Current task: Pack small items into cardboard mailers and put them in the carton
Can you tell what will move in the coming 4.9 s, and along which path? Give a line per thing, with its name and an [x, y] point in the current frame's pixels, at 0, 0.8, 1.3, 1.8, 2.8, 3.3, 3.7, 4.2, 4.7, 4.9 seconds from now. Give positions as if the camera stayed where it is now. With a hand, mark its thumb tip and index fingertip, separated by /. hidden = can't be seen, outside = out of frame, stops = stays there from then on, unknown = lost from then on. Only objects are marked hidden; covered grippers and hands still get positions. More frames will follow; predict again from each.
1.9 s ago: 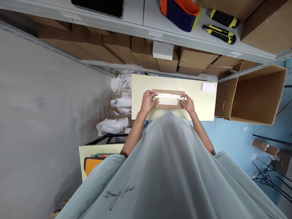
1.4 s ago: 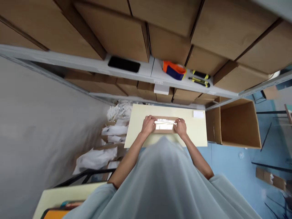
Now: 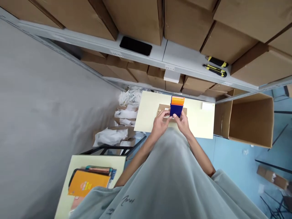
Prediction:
orange and blue tape dispenser: [177, 106] [177, 122] [177, 127] [177, 114] [172, 115] [173, 115] [201, 115] [199, 116] [199, 117] [198, 118]
left hand: [171, 116]/[171, 114] [175, 114]/[173, 113] [165, 117]/[165, 118] [158, 111]/[157, 112] [158, 112]/[156, 110] [161, 112]/[159, 112] stops
right hand: [173, 113]/[173, 110] [176, 129]/[177, 126] [177, 134]/[178, 132] [175, 120]/[181, 119] [168, 121]/[174, 119] [168, 122]/[175, 120] [198, 110]/[203, 113] [200, 118]/[200, 116] [201, 121]/[200, 121] [197, 123]/[198, 122]

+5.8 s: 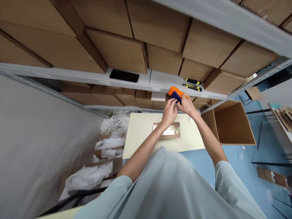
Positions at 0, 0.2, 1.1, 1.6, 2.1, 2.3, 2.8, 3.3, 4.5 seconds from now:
small brown cardboard mailer box: [167, 130] [167, 130] [167, 131] [167, 132] [163, 122] [160, 126] [160, 129] stops
orange and blue tape dispenser: [176, 94] [169, 81] [169, 82] [169, 82] [169, 82] [169, 82] [168, 80] [165, 75] [188, 144]
left hand: [175, 107]/[177, 100] [173, 97]/[175, 86] [157, 130]/[155, 131] [156, 130]/[154, 132] [150, 132]/[149, 129] [146, 139]/[147, 135] [149, 107]/[152, 102] [155, 119]/[157, 114] [190, 144]/[184, 139]
right hand: [179, 102]/[181, 98] [173, 89]/[173, 84] [176, 129]/[179, 125] [179, 128]/[179, 126] [176, 131]/[176, 129] [173, 138]/[172, 137] [172, 85]/[173, 80] [169, 82]/[169, 77] [195, 152]/[189, 148]

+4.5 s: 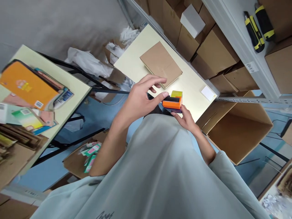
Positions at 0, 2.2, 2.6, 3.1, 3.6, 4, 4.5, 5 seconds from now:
small brown cardboard mailer box: [161, 64] [159, 60] [160, 61] [161, 64] [159, 72] [158, 78] stops
orange and blue tape dispenser: [172, 103] [179, 103] [172, 103] [188, 85] [165, 91] [160, 99] [187, 98] [178, 93]
left hand: [168, 93]/[169, 82] [171, 77]/[166, 75] [162, 79]/[159, 76] [160, 80]/[156, 76] unknown
right hand: [170, 113]/[170, 107] [176, 107]/[178, 107] [173, 108]/[173, 107] [189, 89]/[189, 89] [170, 95]/[168, 94] [163, 105]/[161, 102] [189, 101]/[187, 101] [181, 98]/[180, 97]

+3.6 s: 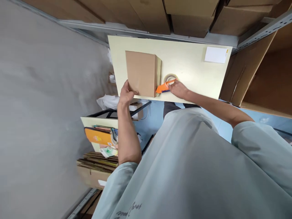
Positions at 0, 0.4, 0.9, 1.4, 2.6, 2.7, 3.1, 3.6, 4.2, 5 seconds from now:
small brown cardboard mailer box: [147, 72] [150, 77] [151, 77] [152, 78] [144, 77] [144, 75] [147, 76] [147, 78] [151, 84] [134, 90]
orange and blue tape dispenser: [166, 85] [167, 96] [194, 75] [181, 77] [176, 76] [174, 83] [169, 93] [183, 89] [185, 73] outside
right hand: [172, 87]/[171, 86] [172, 100]/[169, 97] [196, 79]/[195, 79] [185, 82]/[184, 81] [180, 80]/[178, 79] [179, 86]/[177, 85] [173, 97]/[167, 92] [186, 90]/[183, 89] [183, 77]/[188, 77] [169, 11]/[178, 3]

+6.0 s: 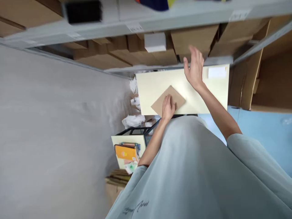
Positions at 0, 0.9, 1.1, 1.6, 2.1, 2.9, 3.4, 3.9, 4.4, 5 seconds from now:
small brown cardboard mailer box: [168, 102] [173, 101] [171, 103] [177, 94] [180, 100] [185, 89] [185, 86] stops
white shipping label with yellow corner: [217, 72] [217, 72] [217, 72] [217, 72] [217, 72] [217, 72] [214, 72] [216, 71] [232, 69] [232, 69]
left hand: [174, 102]/[171, 94] [178, 93]/[172, 88] [175, 84]/[171, 85] [168, 94]/[171, 94] [175, 100]/[177, 98] unknown

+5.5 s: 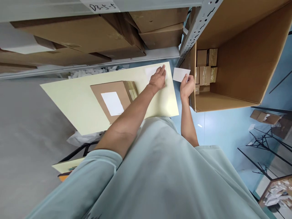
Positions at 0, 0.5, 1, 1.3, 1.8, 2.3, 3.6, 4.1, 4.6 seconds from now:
white shipping label with yellow corner: [181, 75] [153, 88] [88, 131] [51, 154] [18, 163] [35, 155] [61, 152] [40, 167] [39, 162]
left hand: [172, 81]/[168, 70] [151, 95]/[157, 95] [85, 142]/[106, 132] [57, 160]/[83, 147] [7, 201]/[40, 174] [37, 179]/[48, 166] [73, 147]/[72, 146] unknown
right hand: [187, 72]/[184, 77] [149, 104]/[150, 99] [108, 127]/[120, 116] [55, 148]/[91, 136] [19, 168]/[63, 147] [68, 138]/[94, 126] [80, 146]/[87, 146] [49, 170]/[66, 166] [55, 163]/[70, 159]

